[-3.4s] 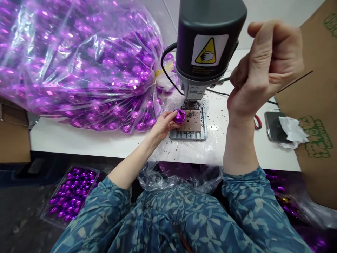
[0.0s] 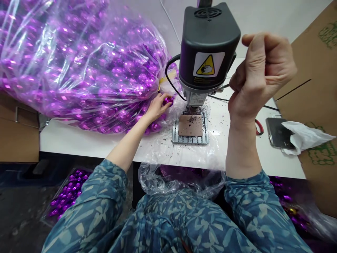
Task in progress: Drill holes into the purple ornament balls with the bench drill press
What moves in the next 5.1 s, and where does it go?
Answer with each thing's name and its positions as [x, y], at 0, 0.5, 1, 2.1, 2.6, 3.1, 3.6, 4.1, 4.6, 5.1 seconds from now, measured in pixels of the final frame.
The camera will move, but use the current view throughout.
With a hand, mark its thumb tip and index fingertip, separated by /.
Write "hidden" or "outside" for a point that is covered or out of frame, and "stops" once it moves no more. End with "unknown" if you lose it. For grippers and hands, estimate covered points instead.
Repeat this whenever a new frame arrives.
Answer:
drill press feed lever: [225, 86] [225, 87] [227, 88] [223, 93] [223, 95] [226, 86] stops
purple ornament ball: [168, 102] [183, 124] [187, 121] [191, 123] [191, 123] [186, 128] hidden hidden hidden hidden
left hand: [170, 105]/[171, 100] [185, 125]/[180, 115] [188, 127]/[186, 116] [195, 129]/[190, 117] [196, 129]/[190, 117] [192, 137]/[185, 126] [171, 115]/[177, 111] [165, 115]/[166, 111] [183, 127]/[185, 120] [188, 122]/[182, 114]
right hand: [259, 37]/[243, 41] [258, 40]/[243, 42] [261, 42]/[239, 46] [256, 78]/[238, 75] [239, 108]/[229, 98] [265, 22]/[242, 35] [267, 28]/[240, 38] [261, 32]/[240, 39] [261, 37]/[240, 40] [263, 37]/[237, 41]

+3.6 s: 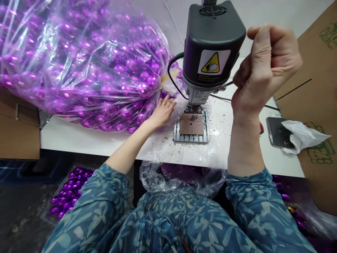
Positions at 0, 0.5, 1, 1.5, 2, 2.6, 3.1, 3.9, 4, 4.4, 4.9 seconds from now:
drill press feed lever: [229, 84] [230, 85] [230, 86] [230, 86] [230, 86] [227, 91] [226, 94] [228, 88] stops
purple ornament ball: hidden hidden [184, 123] [186, 118] [192, 121] [192, 121] [192, 121] [188, 172] [185, 178] hidden hidden
purple ornament ball: hidden hidden [162, 112] [162, 112] [162, 112] [162, 112] [162, 112] [162, 112] [162, 112] [159, 101] [170, 111]
left hand: [172, 114]/[178, 109] [166, 114]/[167, 110] [185, 126]/[186, 119] [189, 121]/[183, 113] [195, 128]/[190, 116] [195, 128]/[190, 116] [195, 127]/[190, 117] [193, 175]/[192, 164] [183, 141]/[184, 138] [168, 108]/[164, 104] [171, 111]/[167, 106]
right hand: [273, 27]/[245, 37] [266, 32]/[245, 38] [266, 36]/[244, 39] [268, 37]/[241, 40] [266, 39]/[242, 40] [258, 81]/[244, 73] [243, 106]/[233, 96] [269, 49]/[243, 49] [266, 50]/[243, 49] [268, 50]/[246, 49] [263, 50]/[244, 51]

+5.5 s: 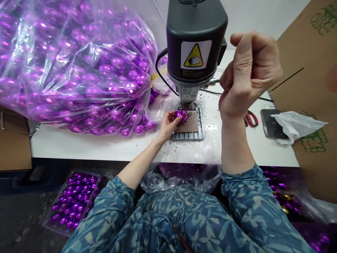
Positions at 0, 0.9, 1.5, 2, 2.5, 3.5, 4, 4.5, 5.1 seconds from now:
drill press feed lever: [216, 81] [215, 86] [214, 90] [215, 80] [216, 79] [216, 81] [216, 84] [215, 88] [216, 80]
purple ornament ball: [181, 116] [186, 118] [186, 119] [184, 183] hidden hidden hidden hidden hidden
purple ornament ball: hidden hidden hidden hidden hidden [186, 119] [186, 119] [186, 119] [186, 142]
left hand: [183, 115]/[176, 113] [189, 124]/[184, 115] [189, 124]/[184, 115] [191, 168]/[189, 157] [160, 100]/[158, 95] [188, 125]/[183, 113] [190, 124]/[184, 113] [191, 125]/[183, 114] [191, 150]/[186, 138]
right hand: [247, 41]/[230, 41] [241, 75]/[226, 68] [234, 95]/[226, 87] [252, 29]/[227, 35] [246, 32]/[226, 38] [253, 39]/[224, 39] [243, 61]/[228, 56] [235, 94]/[229, 83] [248, 21]/[226, 28]

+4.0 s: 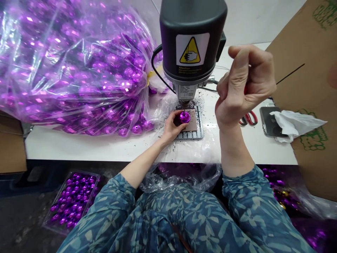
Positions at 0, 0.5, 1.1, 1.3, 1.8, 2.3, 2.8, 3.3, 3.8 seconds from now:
purple ornament ball: [185, 117] [185, 118] [184, 142] [184, 180] hidden hidden hidden hidden hidden
purple ornament ball: hidden [152, 108] [152, 108] [152, 108] [160, 107] [158, 99] [179, 114] [185, 117] [184, 117]
left hand: [189, 123]/[182, 112] [189, 123]/[181, 112] [190, 150]/[184, 137] [175, 132]/[175, 126] [161, 106]/[162, 103] [160, 103]/[157, 95] [181, 116]/[176, 108] [189, 124]/[183, 112] [189, 124]/[182, 112]
right hand: [244, 56]/[227, 50] [234, 92]/[228, 80] [251, 9]/[225, 19] [248, 16]/[227, 21] [250, 19]/[231, 24] [250, 21]/[228, 25] [249, 30]/[230, 27] [253, 39]/[224, 34] [239, 81]/[226, 72]

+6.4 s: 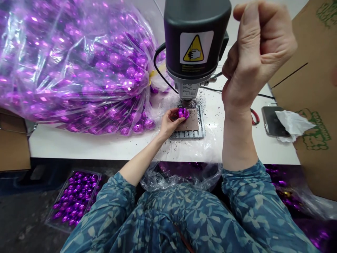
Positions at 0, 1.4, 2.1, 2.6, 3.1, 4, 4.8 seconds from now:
drill press feed lever: [219, 74] [216, 83] [218, 72] [218, 71] [219, 70] [218, 74] [217, 82]
purple ornament ball: [183, 113] [186, 116] [180, 122] hidden hidden hidden hidden
purple ornament ball: hidden hidden hidden hidden [166, 95] [183, 116] [186, 117]
left hand: [186, 117]/[179, 109] [190, 122]/[183, 113] [189, 127]/[181, 120] [163, 101]/[167, 98] [168, 95]/[168, 90] [186, 119]/[182, 110] [190, 122]/[184, 112]
right hand: [255, 4]/[226, 18] [243, 82]/[232, 73] outside/[234, 5] outside/[234, 8] outside/[233, 9] [255, 0]/[229, 13] [247, 59]/[233, 54]

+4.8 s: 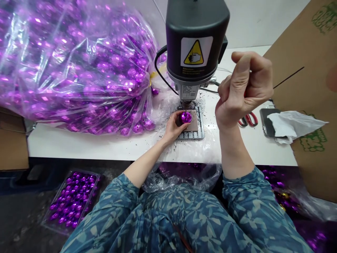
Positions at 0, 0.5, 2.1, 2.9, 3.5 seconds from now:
drill press feed lever: [216, 84] [215, 86] [218, 74] [217, 78] [218, 79]
purple ornament ball: [155, 91] [155, 91] hidden [177, 117] [187, 116]
left hand: [190, 123]/[184, 112] [190, 124]/[184, 112] [167, 95]/[165, 92] [178, 115]/[174, 110] [190, 124]/[183, 112]
right hand: [245, 63]/[232, 58] [232, 96]/[225, 83] [254, 5]/[233, 19] [254, 11]/[228, 20] [253, 20]/[227, 26]

